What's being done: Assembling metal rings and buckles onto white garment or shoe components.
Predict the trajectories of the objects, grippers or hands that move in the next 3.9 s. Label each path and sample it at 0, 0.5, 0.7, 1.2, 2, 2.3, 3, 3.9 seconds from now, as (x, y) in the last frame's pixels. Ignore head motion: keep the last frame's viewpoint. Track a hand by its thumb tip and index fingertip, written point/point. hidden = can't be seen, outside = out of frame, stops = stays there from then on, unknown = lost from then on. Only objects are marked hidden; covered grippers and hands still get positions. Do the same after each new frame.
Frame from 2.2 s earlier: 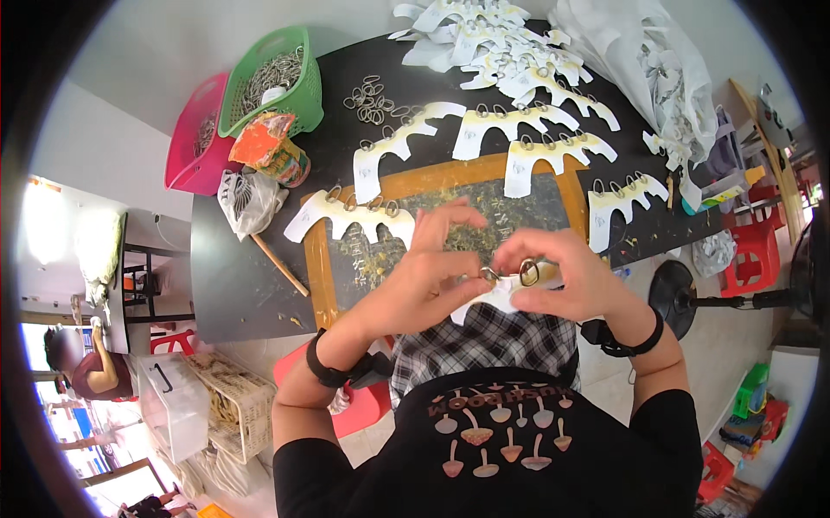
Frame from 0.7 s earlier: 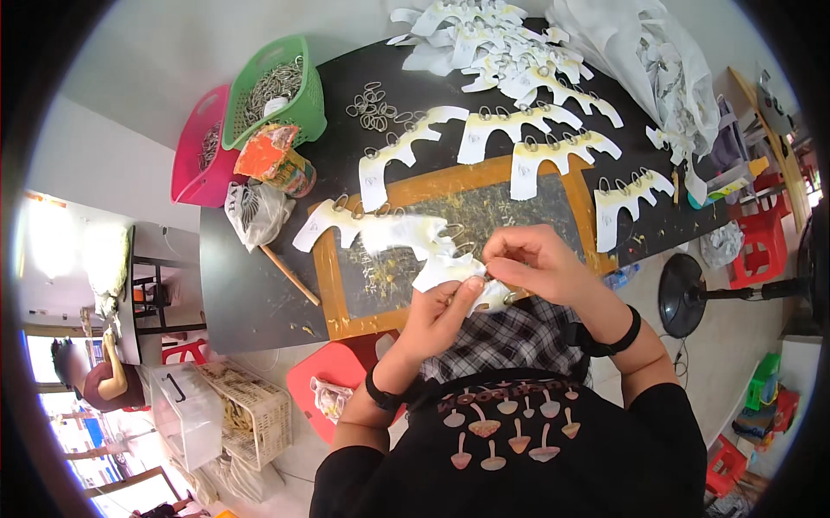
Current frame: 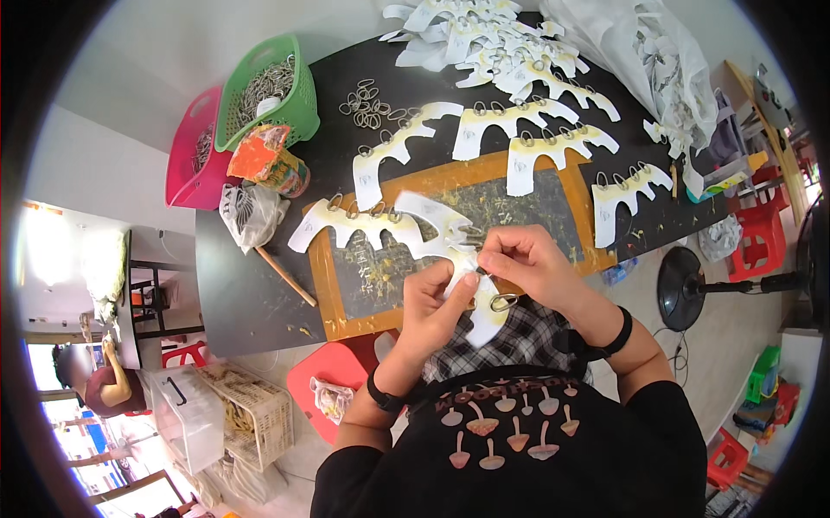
white fabric piece with metal rings: (462, 256) (443, 261) (452, 255) (454, 252) (450, 249) (450, 247) (463, 247) (479, 247)
left hand: (471, 275)/(475, 284) (419, 264)/(449, 256) (464, 278)/(459, 260) (471, 285)/(464, 261) (470, 283)/(457, 251) (470, 282)/(457, 250) (488, 298)/(466, 254) (520, 266)/(528, 253)
right hand: (482, 258)/(493, 274) (499, 276)/(506, 258) (499, 274)/(498, 263) (503, 264)/(496, 255) (497, 278)/(495, 266) (499, 276)/(495, 265) (502, 274)/(506, 268) (546, 272)/(546, 266)

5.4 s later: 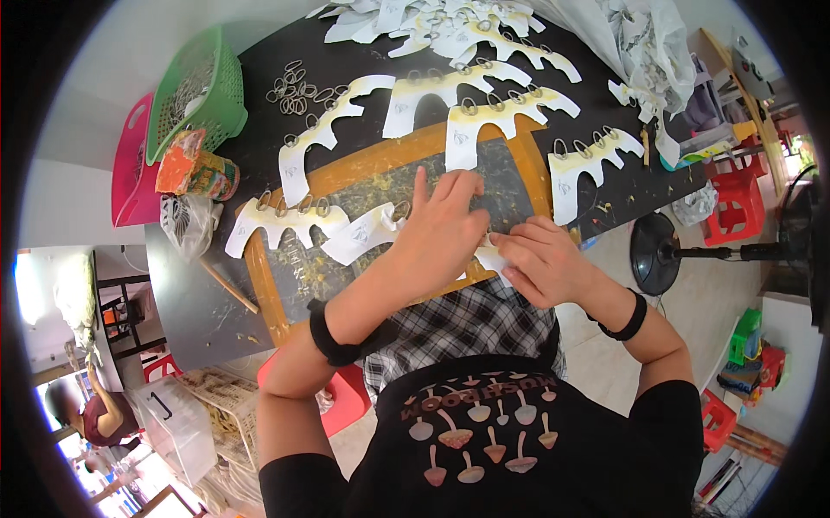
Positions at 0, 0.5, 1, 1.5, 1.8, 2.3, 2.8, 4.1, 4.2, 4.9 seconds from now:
white fabric piece with metal rings: (421, 236) (426, 236) (426, 240) (430, 242) (427, 240) (473, 280) (459, 255) (478, 238) (478, 238) (491, 236)
left hand: (471, 231)/(473, 225) (468, 260)/(482, 241) (462, 255)/(470, 242) (457, 283)/(471, 250) (455, 266)/(457, 229) (476, 286)/(468, 285) (440, 235)/(440, 253) (494, 261)/(489, 254) (493, 261)/(489, 254) (492, 258)/(500, 236)
right hand: (511, 273)/(497, 251) (507, 272)/(491, 246) (506, 271)/(492, 247) (518, 244)/(517, 219) (492, 246)/(502, 239) (517, 271)/(524, 216) (494, 263)/(483, 249) (510, 248)/(500, 248) (509, 246)/(500, 246) (520, 254)/(515, 235)

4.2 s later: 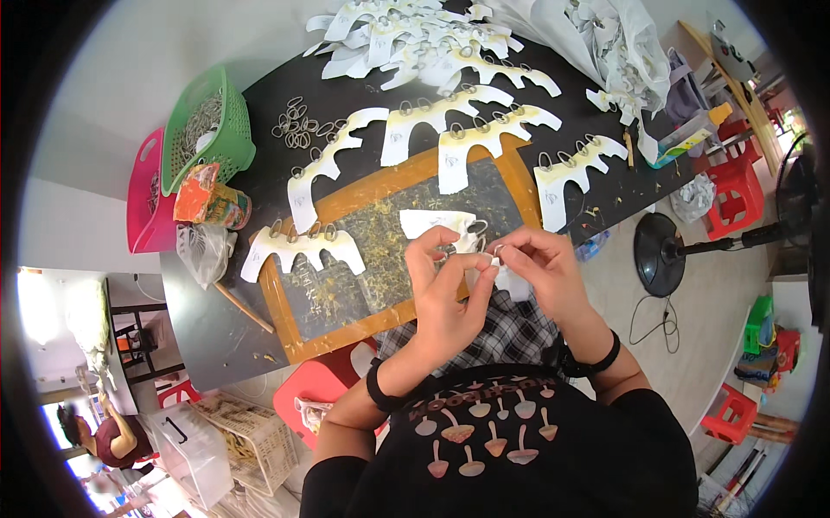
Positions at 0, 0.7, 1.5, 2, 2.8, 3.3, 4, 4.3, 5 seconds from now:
white fabric piece with metal rings: (472, 251) (483, 248) (479, 279) (484, 285) (428, 274) (432, 279) (418, 278) (419, 278) (426, 280)
left hand: (488, 271)/(483, 265) (486, 268)/(491, 247) (478, 272)/(481, 268) (490, 284)/(490, 286) (416, 285)/(409, 242) (416, 299)/(422, 270) (437, 284)/(431, 268) (433, 288)/(432, 277) (436, 281)/(426, 263)
right hand: (501, 257)/(494, 257) (512, 262)/(505, 245) (503, 286)/(497, 282) (497, 284)/(490, 285) (507, 260)/(518, 218) (465, 279)/(446, 257) (457, 272)/(448, 263) (457, 274)/(442, 253) (457, 269)/(449, 264)

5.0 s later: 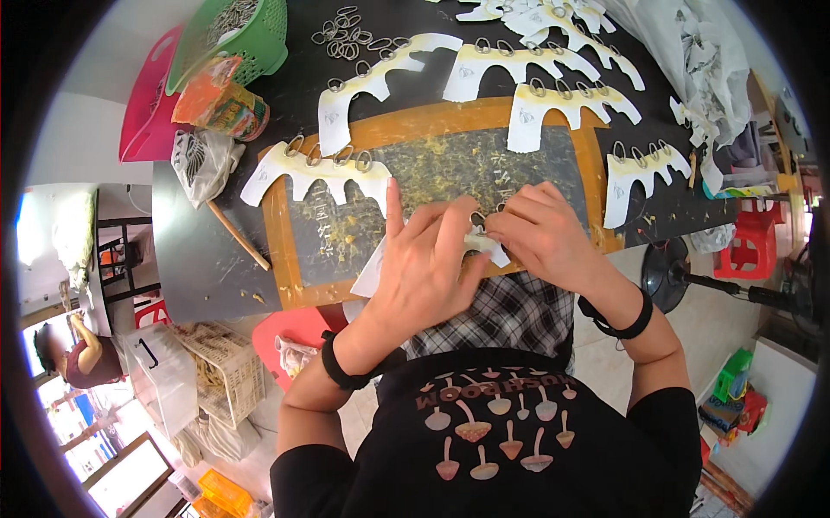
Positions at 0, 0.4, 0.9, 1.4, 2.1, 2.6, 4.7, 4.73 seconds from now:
white fabric piece with metal rings: (467, 242) (464, 238) (466, 243) (460, 247) (500, 266) (466, 262) (484, 242) (483, 242)
left hand: (479, 247)/(475, 223) (454, 248)/(468, 242) (438, 274)/(472, 246) (471, 265)/(465, 209) (402, 270)/(415, 260) (491, 262)/(494, 280) (473, 272)/(483, 248) (474, 272)/(484, 248)
right hand: (502, 238)/(498, 230) (510, 243)/(500, 235) (525, 238)/(519, 215) (504, 252)/(505, 232) (536, 275)/(533, 199) (521, 296)/(520, 219) (496, 236)/(501, 233) (497, 235)/(502, 233)

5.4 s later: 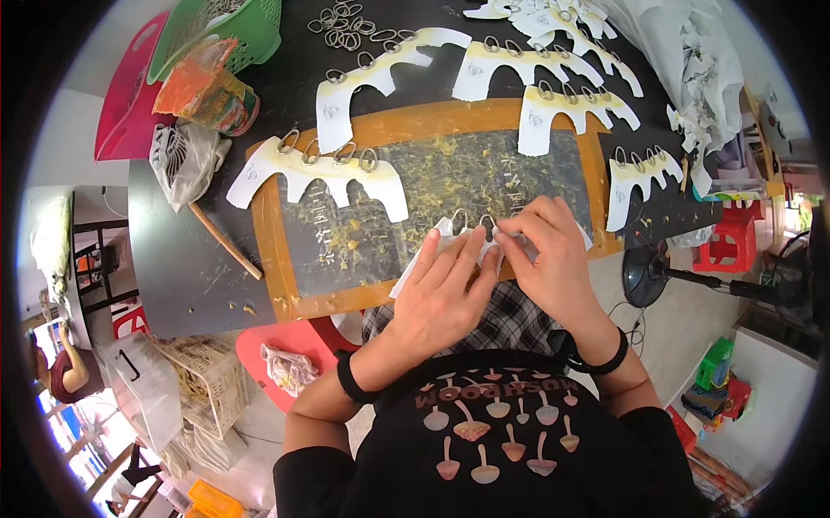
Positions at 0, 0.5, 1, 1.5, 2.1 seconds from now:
left hand: (479, 275)/(489, 250) (480, 278)/(491, 252) (480, 279)/(494, 245) (470, 286)/(484, 251) (475, 242)/(471, 201)
right hand: (506, 240)/(508, 224) (516, 241)/(522, 239) (506, 248)/(499, 238) (522, 258)/(509, 234) (504, 249)/(511, 230)

